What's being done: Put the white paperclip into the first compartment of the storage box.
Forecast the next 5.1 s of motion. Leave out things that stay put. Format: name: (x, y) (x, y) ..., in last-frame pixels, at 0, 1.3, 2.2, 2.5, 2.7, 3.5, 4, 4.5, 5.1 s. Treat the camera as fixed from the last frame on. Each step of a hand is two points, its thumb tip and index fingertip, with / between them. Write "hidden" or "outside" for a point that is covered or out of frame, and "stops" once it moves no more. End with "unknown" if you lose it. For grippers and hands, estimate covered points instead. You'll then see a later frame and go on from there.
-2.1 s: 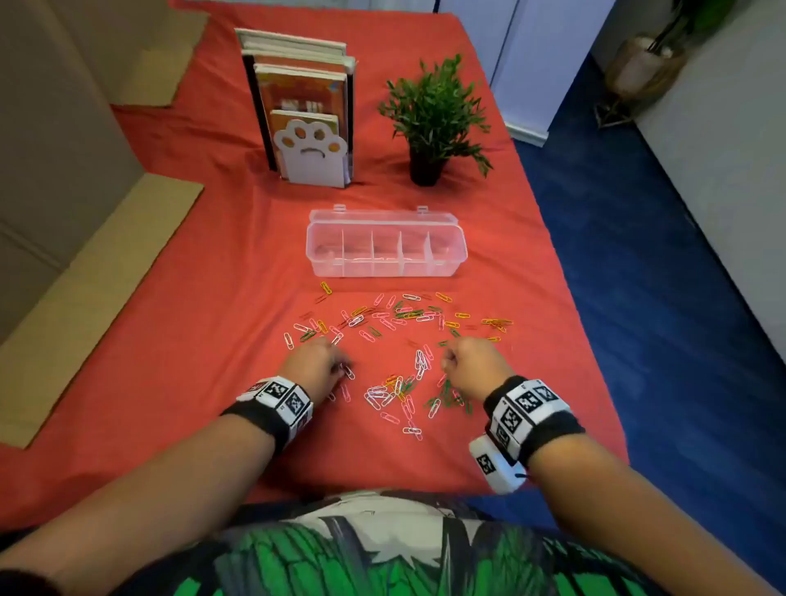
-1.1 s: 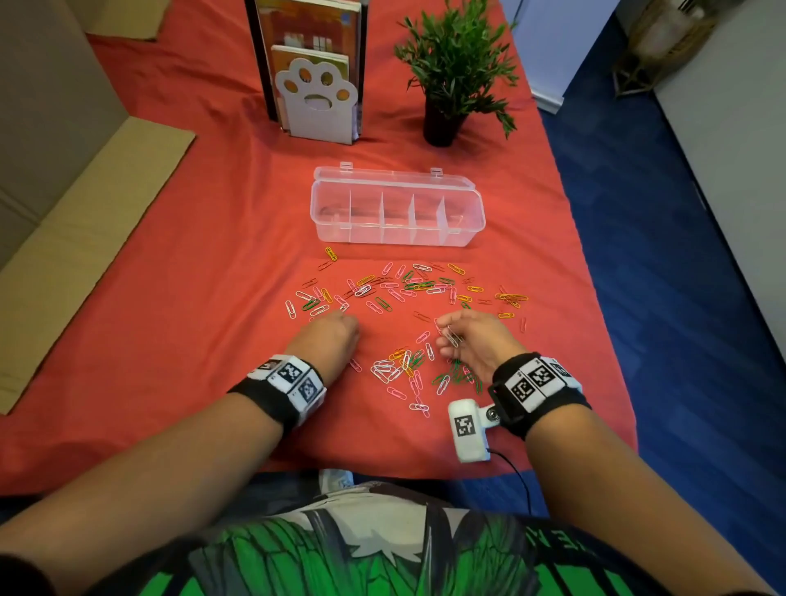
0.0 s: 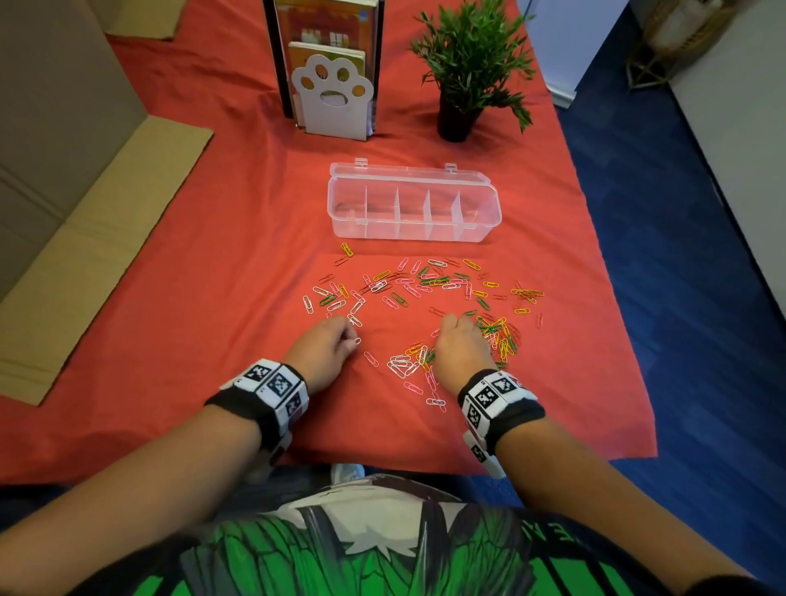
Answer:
bunch of white paperclips: hidden (333, 313) hidden hidden hidden hidden (344, 317) (308, 304) hidden
bunch of white paperclips: hidden (414, 336) (434, 330) (441, 328) (446, 327) hidden hidden (430, 324) hidden
left hand: (353, 339)/(356, 340) (330, 311)/(337, 310) (359, 321)/(354, 309) (355, 321)/(351, 321) (360, 308)/(355, 319) (355, 316)/(355, 310) (346, 305)/(353, 308) (304, 313)/(319, 301) (310, 317)/(305, 313)
right hand: (451, 347)/(449, 330) (411, 341)/(419, 342) (420, 347)/(435, 332) (439, 335)/(435, 336) (444, 328)/(437, 316) (442, 347)/(437, 350) (419, 365)/(426, 349) (417, 311)/(404, 298) (382, 292)/(379, 281)

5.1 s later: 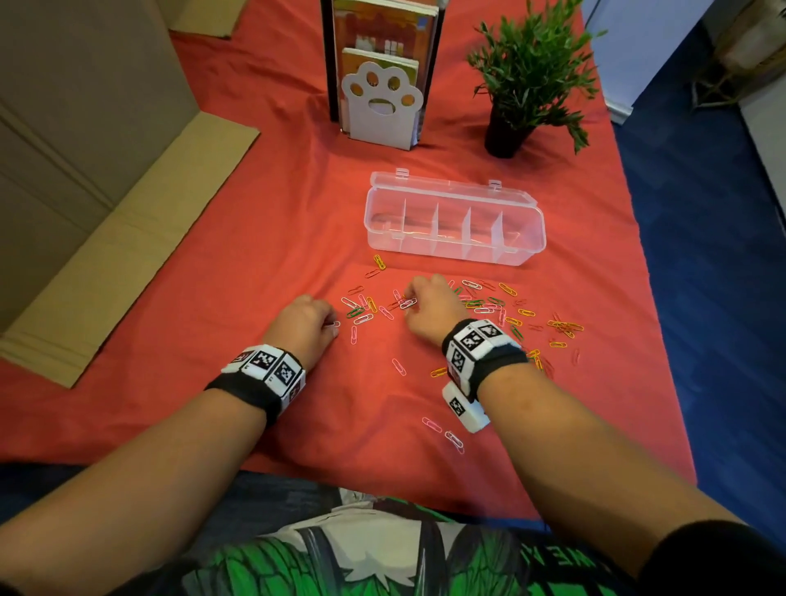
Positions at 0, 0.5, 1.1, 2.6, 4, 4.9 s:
bunch of white paperclips: hidden hidden (337, 308) hidden (379, 211) (381, 221)
left hand: (336, 328)/(332, 323) (339, 337)/(324, 330) (337, 280)/(352, 287) (364, 320)/(357, 316) (393, 184)/(395, 185) (320, 304)/(324, 293)
right hand: (412, 310)/(410, 299) (413, 313)/(416, 303) (437, 322)/(428, 315) (466, 299)/(456, 292) (472, 279)/(472, 272) (377, 191)/(368, 187)

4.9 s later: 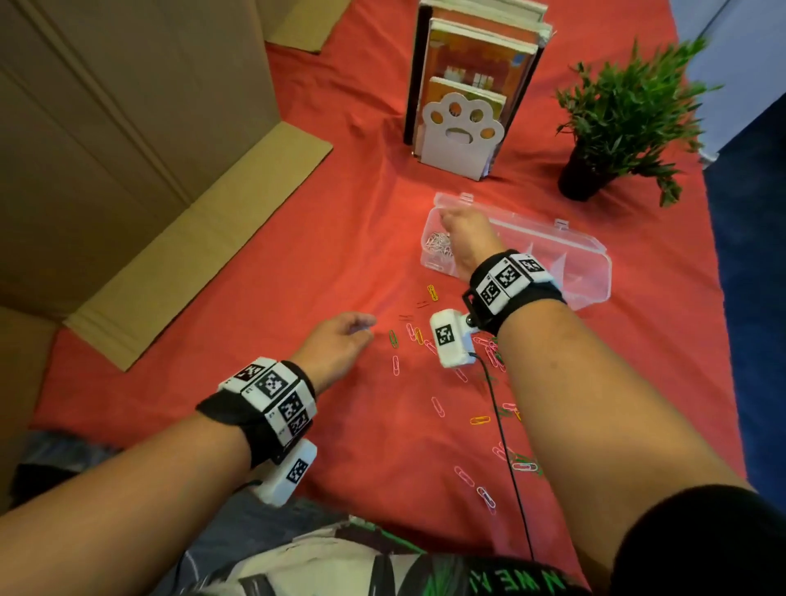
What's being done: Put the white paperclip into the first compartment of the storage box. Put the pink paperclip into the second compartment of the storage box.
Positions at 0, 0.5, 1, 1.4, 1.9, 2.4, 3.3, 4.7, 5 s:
small bunch of white paperclips: hidden hidden hidden hidden hidden hidden hidden (486, 354) (449, 304)
small bunch of white paperclips: hidden hidden hidden hidden (591, 428) hidden hidden (571, 384) (542, 364)
left hand: (369, 330)/(374, 319) (434, 385)/(446, 380) (494, 512)/(506, 499) (492, 449)/(489, 450) (491, 388)/(516, 389) (479, 459)/(484, 451) (540, 369)/(537, 370) (490, 345)/(516, 348) (461, 290)/(475, 288)
right hand: (444, 224)/(434, 217) (532, 322)/(518, 323) (533, 481)/(527, 466) (549, 440)/(548, 443) (597, 428)/(587, 417) (585, 444)/(572, 419) (575, 433)/(567, 429) (584, 371)/(561, 353) (545, 370)/(530, 345)

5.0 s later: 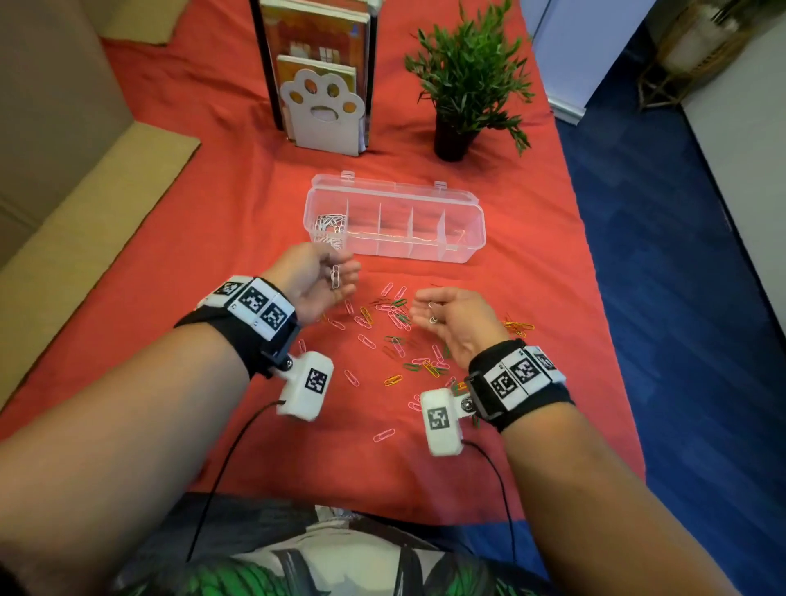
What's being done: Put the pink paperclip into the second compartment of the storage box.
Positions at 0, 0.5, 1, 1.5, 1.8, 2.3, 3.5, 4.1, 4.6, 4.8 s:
left hand: (343, 261)/(356, 256) (296, 254)/(305, 235) (287, 344)/(301, 332) (307, 357)/(316, 355) (309, 346)/(321, 343) (391, 406)/(382, 410) (318, 315)/(322, 306) (305, 328)/(293, 325) (318, 346)/(312, 346) (328, 335)/(327, 342)
right hand: (437, 319)/(418, 299) (391, 225)/(368, 217) (336, 225)/(314, 204) (352, 384)/(344, 373) (365, 384)/(353, 384) (429, 398)/(429, 398) (375, 316)/(373, 321) (374, 314)/(364, 320) (369, 337)/(372, 333) (369, 332)/(366, 325)

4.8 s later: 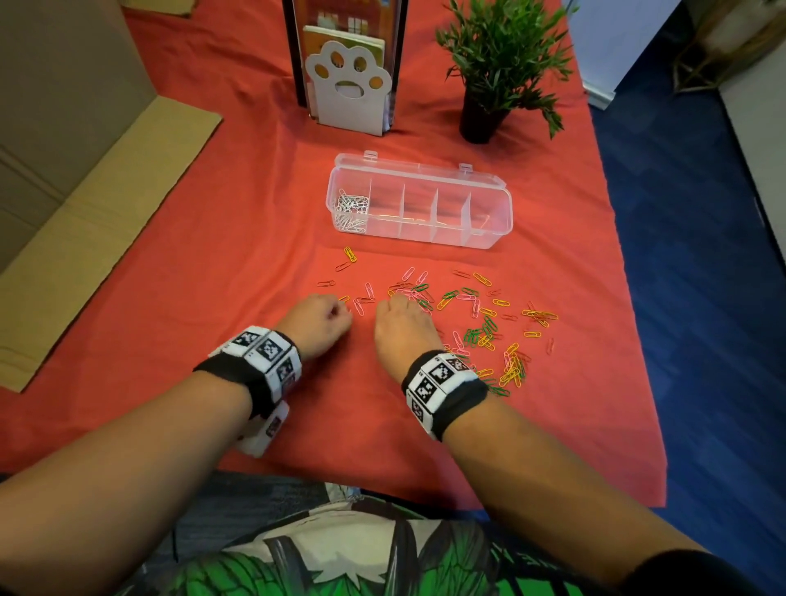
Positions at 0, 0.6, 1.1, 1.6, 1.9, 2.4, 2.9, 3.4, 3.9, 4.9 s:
bunch of pink paperclips: hidden (347, 311) (348, 296) (350, 280) hidden hidden hidden hidden (393, 284) (382, 310)
bunch of pink paperclips: hidden hidden hidden (454, 287) hidden hidden hidden hidden (438, 278) (457, 287)
left hand: (348, 316)/(347, 324) (345, 297)/(353, 283) (360, 311)/(356, 309) (355, 256)/(358, 253) (375, 281)/(380, 272) (368, 277)/(373, 278) (408, 301)/(409, 293) (404, 298)/(413, 289) (390, 280)/(386, 288) (394, 286)/(401, 290)
right hand: (389, 315)/(386, 308) (430, 271)/(425, 280) (418, 275)/(421, 265) (448, 275)/(437, 265) (439, 290)/(423, 293) (446, 296)/(433, 287) (432, 303)/(446, 312) (418, 308)/(426, 290) (441, 283)/(433, 272) (448, 278)/(446, 278)

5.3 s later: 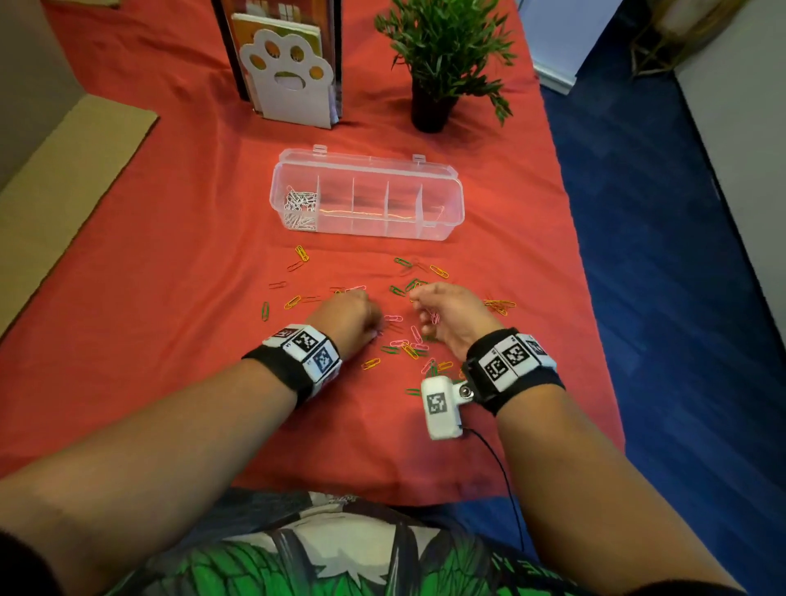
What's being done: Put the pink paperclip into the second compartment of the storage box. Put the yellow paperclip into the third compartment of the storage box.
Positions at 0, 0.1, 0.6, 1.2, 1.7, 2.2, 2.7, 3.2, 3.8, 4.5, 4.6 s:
bunch of pink paperclips: (335, 306) (334, 305) (333, 302) hidden hidden (336, 204) stops
bunch of pink paperclips: hidden hidden hidden (427, 300) (406, 283) (405, 188) hidden hidden hidden hidden hidden
left hand: (377, 327)/(381, 322) (374, 328)/(373, 326) (343, 275)/(351, 277) (359, 285)/(349, 283) (339, 195)/(338, 185) (292, 202)/(293, 176) (284, 299)/(290, 281) (395, 346)/(404, 337) (363, 360)/(387, 342) (372, 343)/(385, 338) (384, 343)/(400, 338)
right hand: (418, 299)/(412, 295) (408, 308)/(404, 309) (394, 315)/(392, 313) (422, 282)/(412, 278) (406, 278)/(394, 266) (396, 190)/(377, 186) (384, 199)/(366, 180) (461, 361)/(456, 363) (467, 366)/(451, 348) (466, 358)/(459, 358) (474, 357)/(467, 355)

